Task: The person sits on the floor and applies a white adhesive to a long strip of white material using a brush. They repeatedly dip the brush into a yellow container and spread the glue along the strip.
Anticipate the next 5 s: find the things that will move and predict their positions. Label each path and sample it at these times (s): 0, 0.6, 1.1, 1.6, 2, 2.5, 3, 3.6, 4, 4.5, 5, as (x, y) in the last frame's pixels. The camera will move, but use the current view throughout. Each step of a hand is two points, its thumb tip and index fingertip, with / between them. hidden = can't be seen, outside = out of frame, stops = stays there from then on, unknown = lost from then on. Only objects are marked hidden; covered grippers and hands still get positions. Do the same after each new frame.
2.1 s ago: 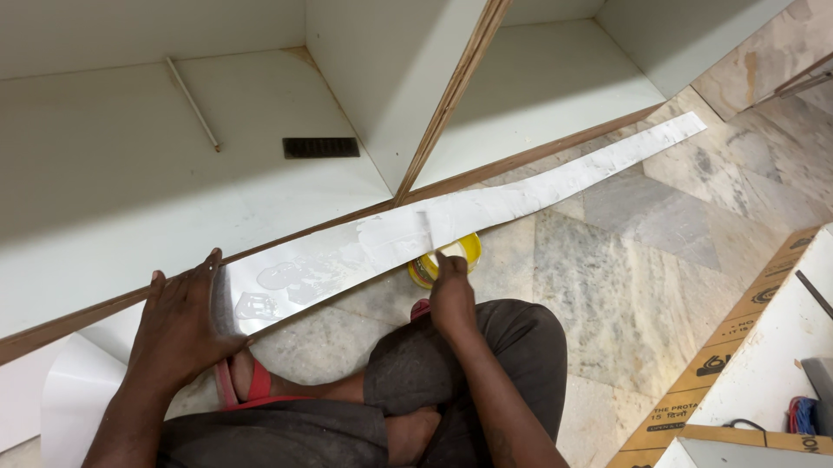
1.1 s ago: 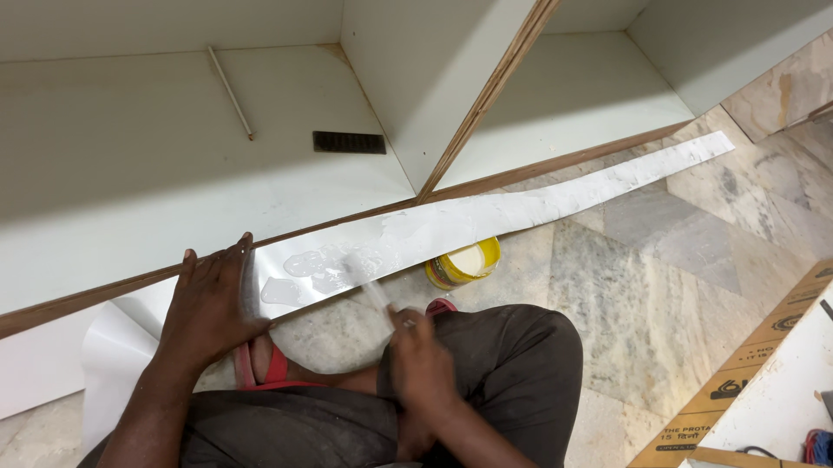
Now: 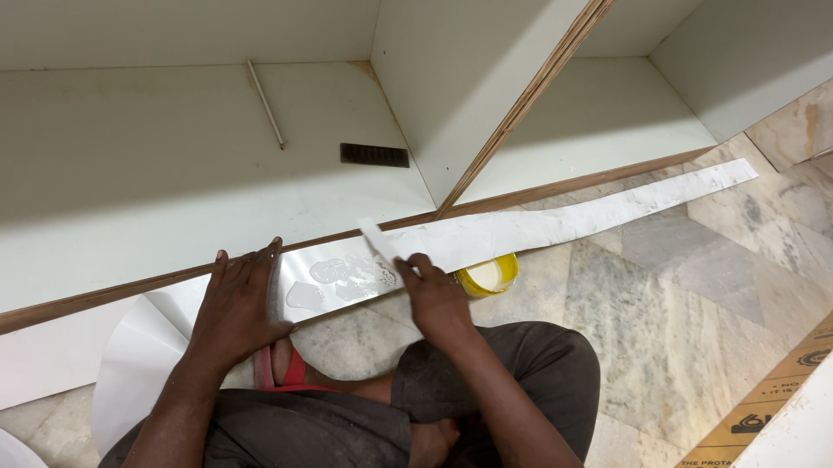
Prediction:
long white laminate strip: (449, 243) (453, 239) (454, 243) (454, 242) (458, 241) (454, 246) (450, 248) (438, 251) (443, 245) (423, 256) (449, 248)
flat wooden glue spreader: (383, 247) (439, 243) (449, 253) (441, 249) (439, 246) (340, 267) (448, 222) (385, 214) (387, 258) (426, 221) (468, 255)
right hand: (419, 288)/(399, 259) (456, 300)/(450, 260) (460, 295)/(459, 269) (458, 294)/(453, 265) (462, 291)/(454, 262) (389, 313)/(361, 286) (475, 239)/(469, 234) (414, 205)/(406, 206) (426, 290)/(410, 273) (439, 239)/(429, 222) (477, 287)/(482, 272)

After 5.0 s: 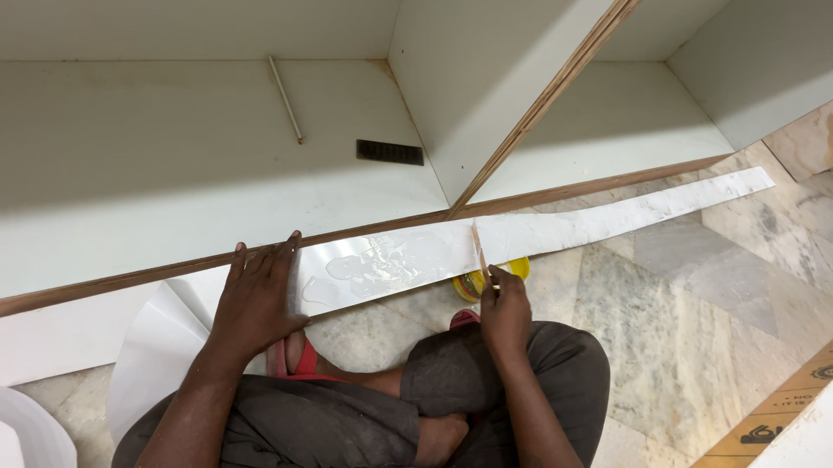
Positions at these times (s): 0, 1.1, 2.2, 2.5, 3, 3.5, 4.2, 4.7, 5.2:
long white laminate strip: (462, 246) (464, 246) (447, 251) (444, 251) (449, 249) (463, 246) (459, 245) stops
flat wooden glue spreader: (480, 254) (373, 275) (330, 271) (377, 262) (337, 288) (441, 270) (469, 244) (448, 289) (485, 277)
left hand: (307, 326)/(296, 232) (307, 327)/(296, 233) (306, 327)/(290, 233) (296, 325)/(286, 231) stops
right hand: (489, 285)/(493, 271) (396, 323)/(391, 302) (361, 310)/(350, 292) (404, 307)/(399, 287) (364, 335)/(360, 314) (437, 309)/(443, 304) (465, 284)/(473, 274) (432, 336)/(439, 329) (487, 305)/(493, 289)

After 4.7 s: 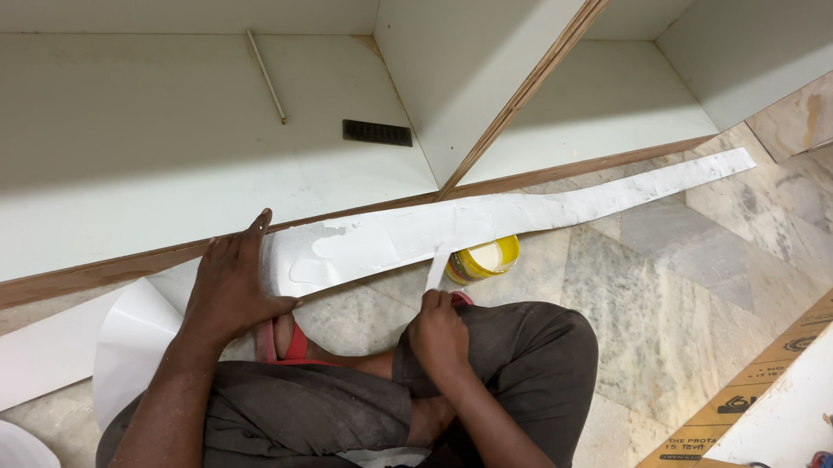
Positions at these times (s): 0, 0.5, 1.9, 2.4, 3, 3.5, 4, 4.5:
long white laminate strip: (445, 226) (445, 228) (431, 229) (438, 220) (440, 219) (429, 219) (416, 222) (420, 218)
flat wooden glue spreader: (437, 269) (474, 257) (336, 270) (349, 256) (394, 243) (412, 238) (364, 231) (380, 220)
white protective film: (133, 342) (138, 340) (208, 340) (174, 353) (186, 343) (214, 338) (224, 334) (225, 336)
left hand: (299, 310)/(262, 212) (301, 312)/(266, 215) (260, 337)/(258, 239) (223, 335)/(216, 252) (241, 305)/(224, 224) (264, 301)/(251, 216) (267, 298)/(246, 212) (266, 296)/(244, 214)
right hand: (421, 317)/(429, 309) (476, 285)/(482, 269) (355, 308)/(349, 291) (364, 306)/(362, 282) (402, 287)/(406, 261) (428, 279)/(430, 261) (395, 276)/(386, 248) (404, 268)/(398, 235)

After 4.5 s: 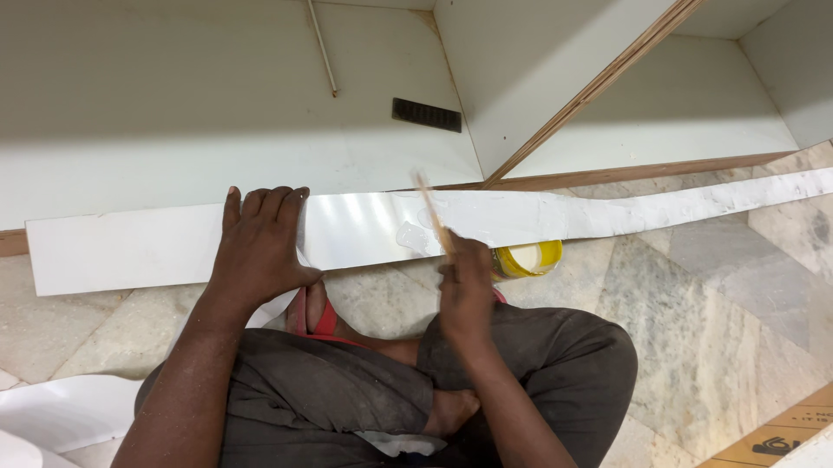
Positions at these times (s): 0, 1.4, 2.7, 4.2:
flat wooden glue spreader: (433, 214) (409, 224) (404, 250) (349, 223)
white protective film: (269, 312) (132, 347) (101, 355) (89, 357)
left hand: (312, 277)/(299, 192) (318, 277)/(301, 190) (317, 276)/(302, 189) (320, 274)/(287, 161)
right hand: (451, 267)/(450, 232) (439, 279)/(436, 243) (423, 307)/(419, 273) (369, 272)/(370, 232)

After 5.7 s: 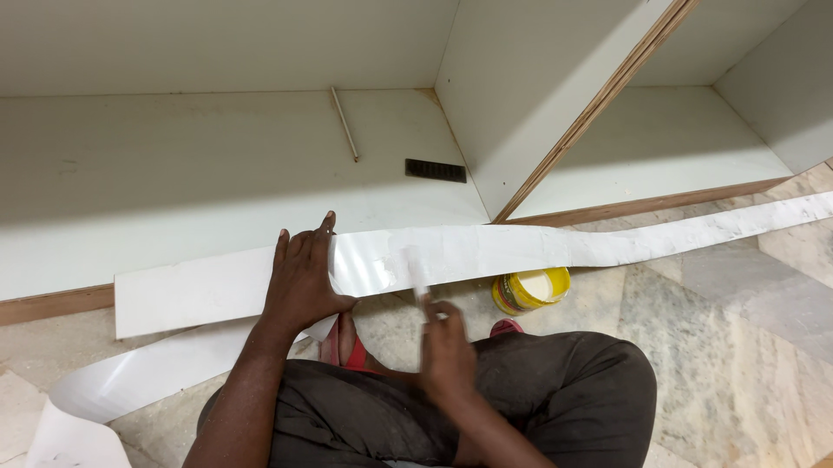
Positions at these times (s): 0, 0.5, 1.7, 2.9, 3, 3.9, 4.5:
long white laminate strip: (484, 252) (486, 252) (489, 249) (490, 245) (493, 245) (463, 253) (456, 253)
flat wooden glue spreader: (418, 277) (447, 260) (489, 283) (512, 259) (575, 258) (345, 190) (340, 190)
white protective film: (163, 367) (163, 365) (180, 359) (206, 351) (211, 348) (143, 363) (116, 377)
left hand: (354, 307)/(328, 215) (356, 308)/(326, 217) (351, 309)/(322, 218) (350, 309)/(317, 218) (349, 308)/(318, 219) (355, 305)/(320, 216) (303, 297)/(278, 275)
right hand: (426, 330)/(426, 296) (450, 314)/(455, 282) (485, 317)/(491, 288) (547, 306)/(536, 290) (621, 294)/(597, 282) (364, 311)/(361, 218) (363, 300)/(357, 226)

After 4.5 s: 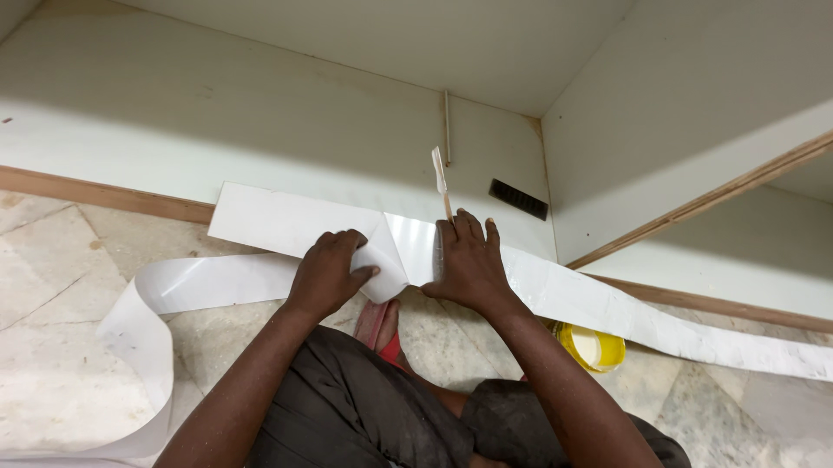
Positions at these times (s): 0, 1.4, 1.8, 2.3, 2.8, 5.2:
long white laminate strip: (534, 282) (532, 272) (538, 303) (499, 278) (509, 283) hidden
flat wooden glue spreader: (442, 185) (464, 178) (477, 190) (447, 229) (440, 267) (613, 371)
white protective film: (215, 281) (52, 406) (52, 406) (52, 406) (52, 406) hidden
left hand: (375, 272)/(359, 243) (126, 245)/(208, 208) (139, 201)/(203, 131) (143, 141)/(186, 88) (153, 164)/(177, 132) unknown
right hand: (427, 295)/(445, 223) (437, 291)/(458, 213) (464, 269)/(470, 222) (460, 289)/(464, 248) (470, 330)/(461, 298) (642, 400)/(621, 391)

